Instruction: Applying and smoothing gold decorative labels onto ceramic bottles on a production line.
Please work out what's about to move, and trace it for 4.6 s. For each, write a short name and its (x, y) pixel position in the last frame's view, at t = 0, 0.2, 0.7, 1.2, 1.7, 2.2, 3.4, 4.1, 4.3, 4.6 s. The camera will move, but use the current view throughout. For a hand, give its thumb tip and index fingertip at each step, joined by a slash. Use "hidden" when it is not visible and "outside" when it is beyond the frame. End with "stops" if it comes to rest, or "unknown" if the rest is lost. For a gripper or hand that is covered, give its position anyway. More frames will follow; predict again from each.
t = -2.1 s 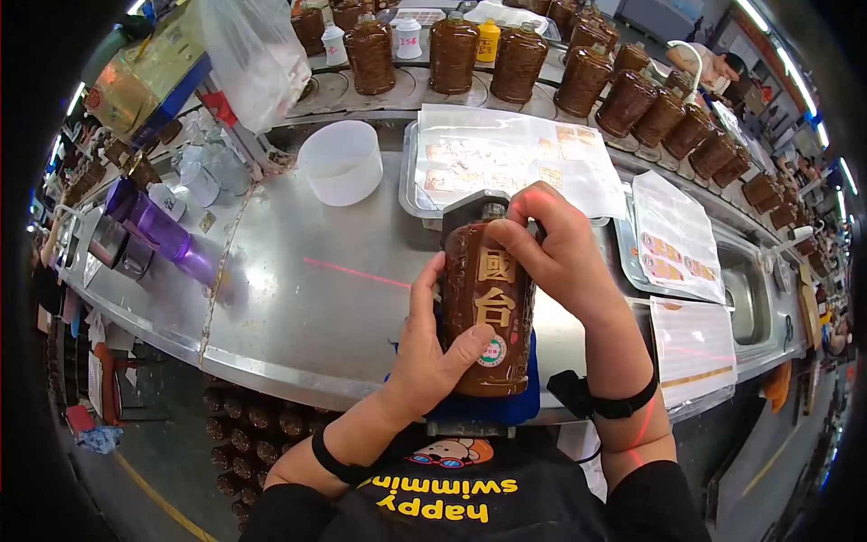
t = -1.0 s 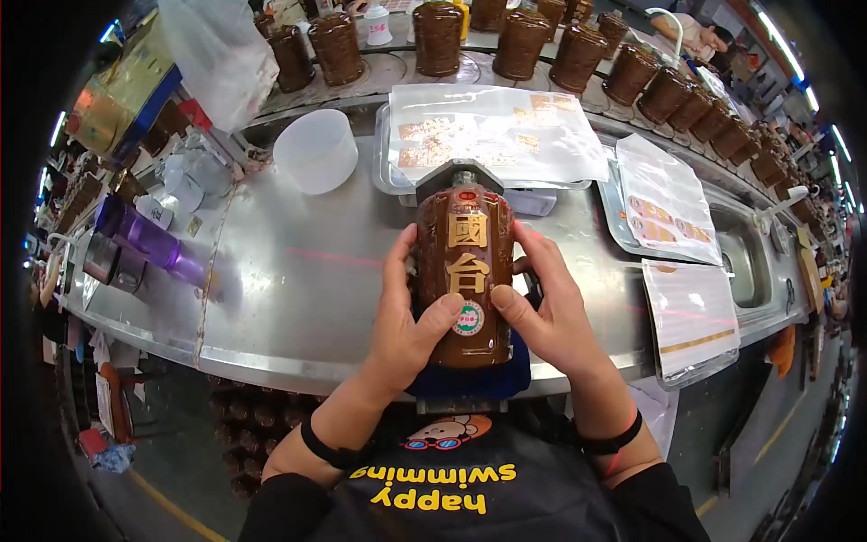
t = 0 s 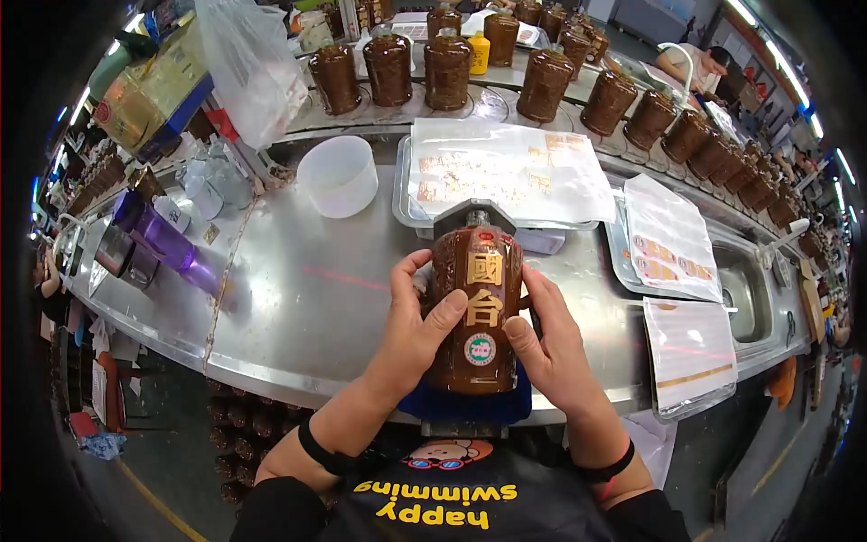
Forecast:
brown ceramic bottle with gold characters: (475, 306) (479, 308) (482, 309) (478, 313) (471, 311) (456, 303) (441, 282) stops
green squeegee with black grip: (531, 314) (536, 308) (540, 301) (545, 295) (537, 280) (516, 255) hidden hidden hidden hidden
left hand: (461, 293)/(431, 251) (467, 288)/(435, 252) (478, 268)/(451, 230) (467, 261)/(452, 235) (463, 259)/(446, 229) (447, 249)/(432, 221) (408, 244)/(400, 204) (375, 335)/(358, 303) (386, 341)/(370, 313) (391, 346)/(380, 325)
right hand: (496, 327)/(527, 262) (507, 313)/(532, 256) (497, 324)/(502, 267) (500, 332)/(503, 280) (491, 318)/(496, 262) (474, 292)/(476, 239) (472, 260)/(464, 228) (523, 347)/(517, 328) (517, 350)/(512, 336) (515, 355)/(509, 341)

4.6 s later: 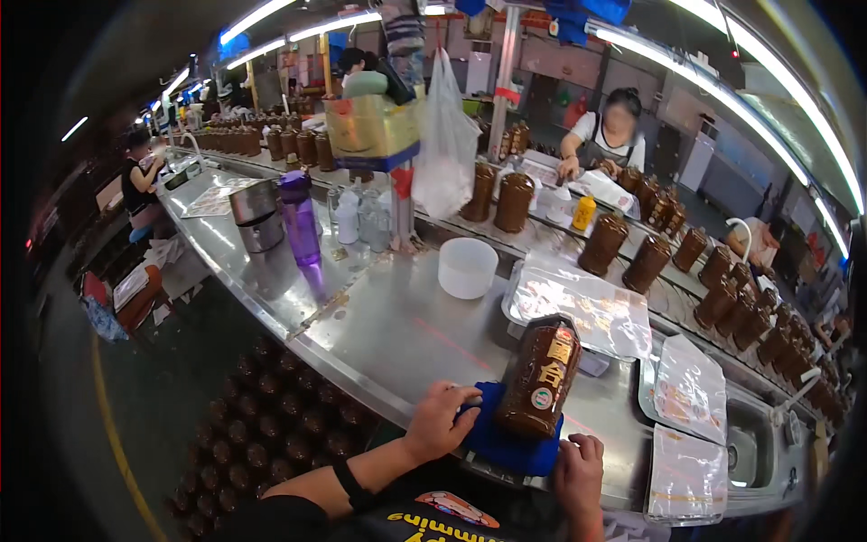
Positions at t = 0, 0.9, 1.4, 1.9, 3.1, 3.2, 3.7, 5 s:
left hand: (475, 412)/(475, 392) (460, 406)/(463, 392) (461, 403)/(464, 389) (462, 401)/(465, 388) (450, 376)/(462, 364) (427, 354)/(451, 327) (463, 352)/(522, 281) unknown
right hand: (562, 458)/(562, 445) (546, 451)/(551, 444) (546, 450)/(551, 443) (547, 448)/(552, 442) (558, 450)/(563, 437) (555, 450)/(561, 438) (546, 452)/(552, 443) unknown

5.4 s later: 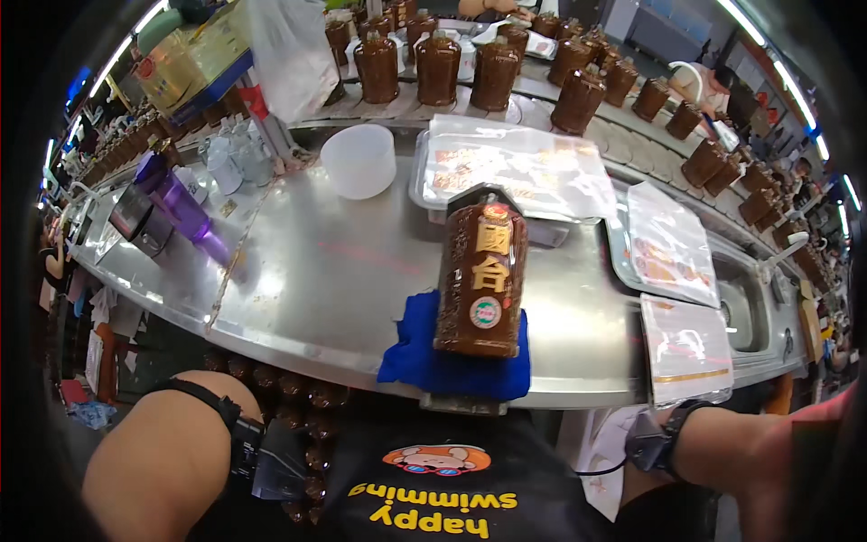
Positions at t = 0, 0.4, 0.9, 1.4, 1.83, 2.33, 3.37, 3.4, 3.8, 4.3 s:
brown ceramic bottle with gold characters: (482, 278) (482, 278) (482, 278) (482, 278) (471, 272) (467, 270) (452, 255) (451, 254) (447, 248) (444, 248)
green squeegee with black grip: hidden hidden (794, 366) (608, 281) (528, 253) (524, 248) (533, 236) (533, 236) (536, 232) (483, 184)

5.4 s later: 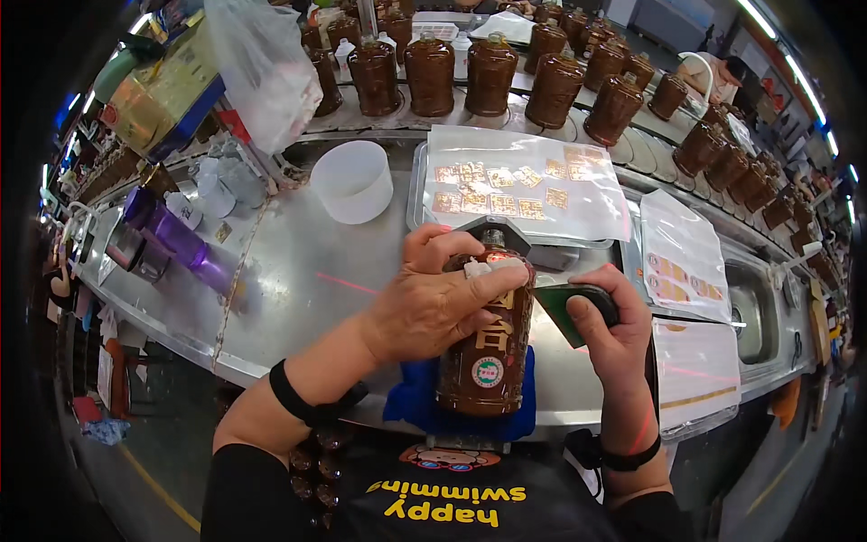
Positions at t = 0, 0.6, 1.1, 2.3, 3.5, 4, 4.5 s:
brown ceramic bottle with gold characters: (485, 332) (459, 312) (443, 288) stops
green squeegee with black grip: (572, 308) (540, 300) (535, 352) (504, 361) (511, 352) stops
left hand: (488, 319)/(517, 275) (461, 317)/(476, 267) (401, 358)/(385, 307) (394, 357)/(377, 316) (398, 349)/(384, 312) stops
right hand: (566, 302)/(574, 282) (545, 285)/(548, 275) (538, 338)/(544, 325) (501, 353)/(504, 333) (508, 351)/(511, 328) stops

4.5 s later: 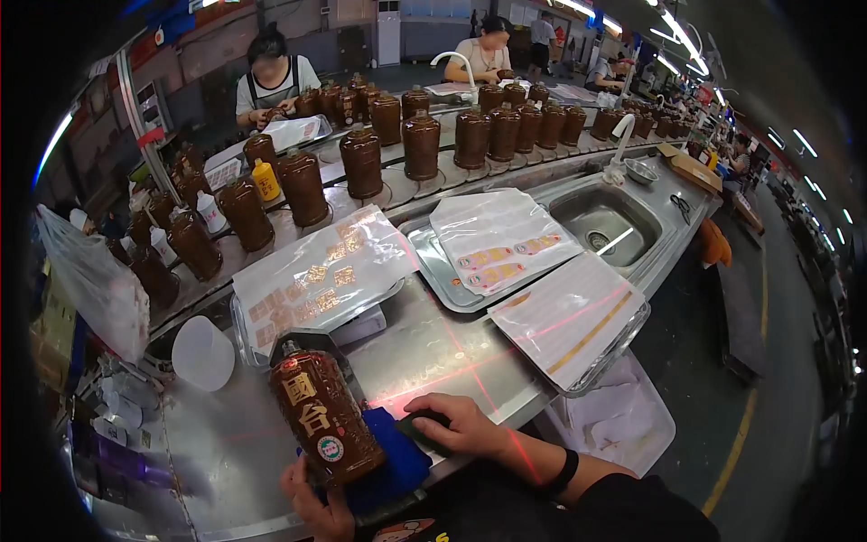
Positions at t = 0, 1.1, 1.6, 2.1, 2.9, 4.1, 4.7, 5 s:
brown ceramic bottle with gold characters: (324, 412) (324, 412) (324, 412) (315, 412) (308, 411) stops
green squeegee with black grip: (423, 427) (431, 421) (433, 423) (433, 409) (366, 405) (363, 402) (350, 393) (348, 385)
left hand: (333, 480)/(303, 458) (342, 472)/(309, 449) (349, 478)/(305, 449) (354, 471)/(282, 416) (339, 477)/(282, 421) (302, 455)/(258, 401) (305, 455)/(268, 407) (305, 456)/(268, 410)
right hand: (418, 425)/(408, 407) (424, 419)/(415, 402) (428, 416)/(421, 399) (424, 397)/(420, 381) (355, 398)/(346, 381) (354, 396)/(341, 378) (341, 386)/(328, 369) (337, 377)/(327, 360)

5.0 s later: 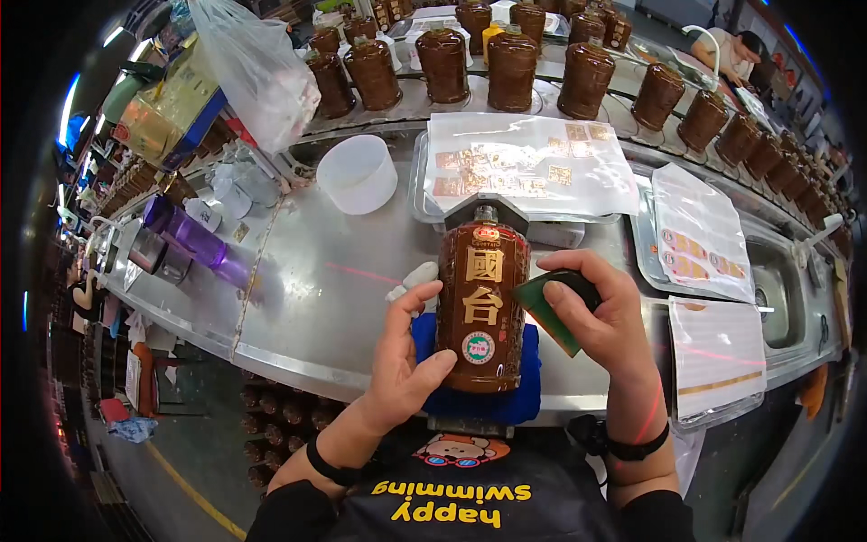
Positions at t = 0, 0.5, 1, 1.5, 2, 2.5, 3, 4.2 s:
green squeegee with black grip: (555, 306) (554, 329) (551, 330) (561, 354) (555, 354) (554, 354) (562, 351) (536, 321)
left hand: (450, 356)/(436, 283) (450, 352)/(436, 283) (448, 353)/(435, 285) (455, 366)/(438, 283) (456, 356)/(441, 280) (457, 352)/(436, 277) (467, 352)/(467, 338) (465, 288)/(447, 252)
right hand: (550, 292)/(546, 267) (550, 317)/(542, 294) (550, 318)/(543, 295) (558, 337)/(559, 316) (554, 338)/(555, 319) (556, 336)/(556, 317) (564, 335)/(562, 316) (504, 344)/(499, 329)

